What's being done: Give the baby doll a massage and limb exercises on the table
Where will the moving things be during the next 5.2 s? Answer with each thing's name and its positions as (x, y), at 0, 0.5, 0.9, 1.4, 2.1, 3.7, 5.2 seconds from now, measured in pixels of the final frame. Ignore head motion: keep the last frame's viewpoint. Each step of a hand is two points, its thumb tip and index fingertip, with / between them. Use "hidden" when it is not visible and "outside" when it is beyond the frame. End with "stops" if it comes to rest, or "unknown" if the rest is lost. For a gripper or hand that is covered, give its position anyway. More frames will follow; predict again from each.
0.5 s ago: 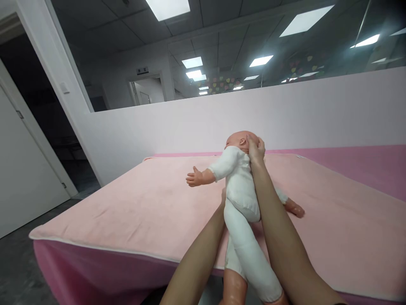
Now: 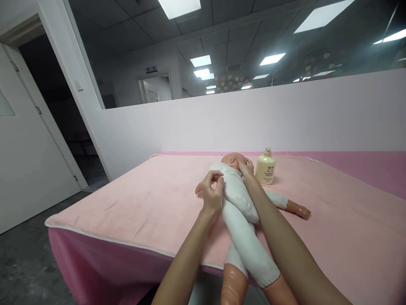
baby doll with white cloth body: (236, 195) (229, 199) (228, 199) (233, 196) stops
left hand: (222, 177)/(224, 176) (220, 188)/(224, 183) (218, 186)/(222, 182) (221, 186)/(224, 180) (217, 185)/(221, 180) (231, 195)/(233, 191) (227, 179)/(228, 174)
right hand: (235, 156)/(245, 158) (233, 162)/(242, 164) (241, 181)/(241, 181) (242, 183)/(242, 180) (241, 209)/(235, 195) (238, 191)/(237, 186) (237, 185)/(236, 185)

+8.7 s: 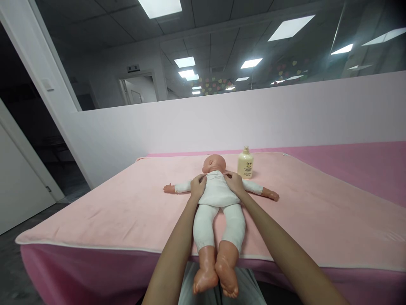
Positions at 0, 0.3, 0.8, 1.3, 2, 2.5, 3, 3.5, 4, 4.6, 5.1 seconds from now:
left hand: (205, 178)/(208, 175) (205, 178)/(208, 175) (205, 178)/(208, 175) (205, 178)/(208, 175) (205, 178)/(208, 175) (205, 178)/(208, 174) (205, 178)/(208, 175) (199, 181)/(200, 182) (199, 181)/(200, 187) stops

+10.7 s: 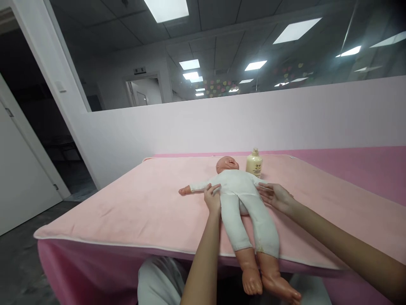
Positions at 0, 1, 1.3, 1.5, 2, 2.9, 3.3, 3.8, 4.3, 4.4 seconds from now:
left hand: (218, 192)/(220, 184) (223, 173)/(223, 167) (225, 158)/(222, 155) (221, 158)/(219, 155) stops

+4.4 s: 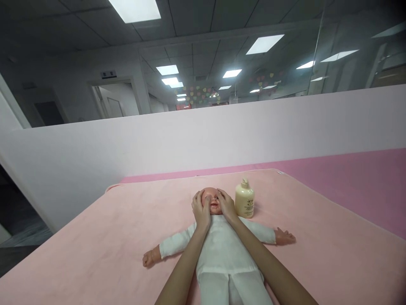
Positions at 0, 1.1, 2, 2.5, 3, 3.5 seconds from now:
left hand: (207, 197)/(204, 190) (209, 196)/(207, 188) (204, 194)/(207, 190) (205, 194)/(207, 189) (203, 194)/(205, 189) (215, 213)/(202, 192)
right hand: (218, 191)/(216, 189) (214, 195)/(214, 188) (216, 193)/(214, 189) (215, 194)/(214, 188) (218, 194)/(215, 189) (215, 210)/(218, 192)

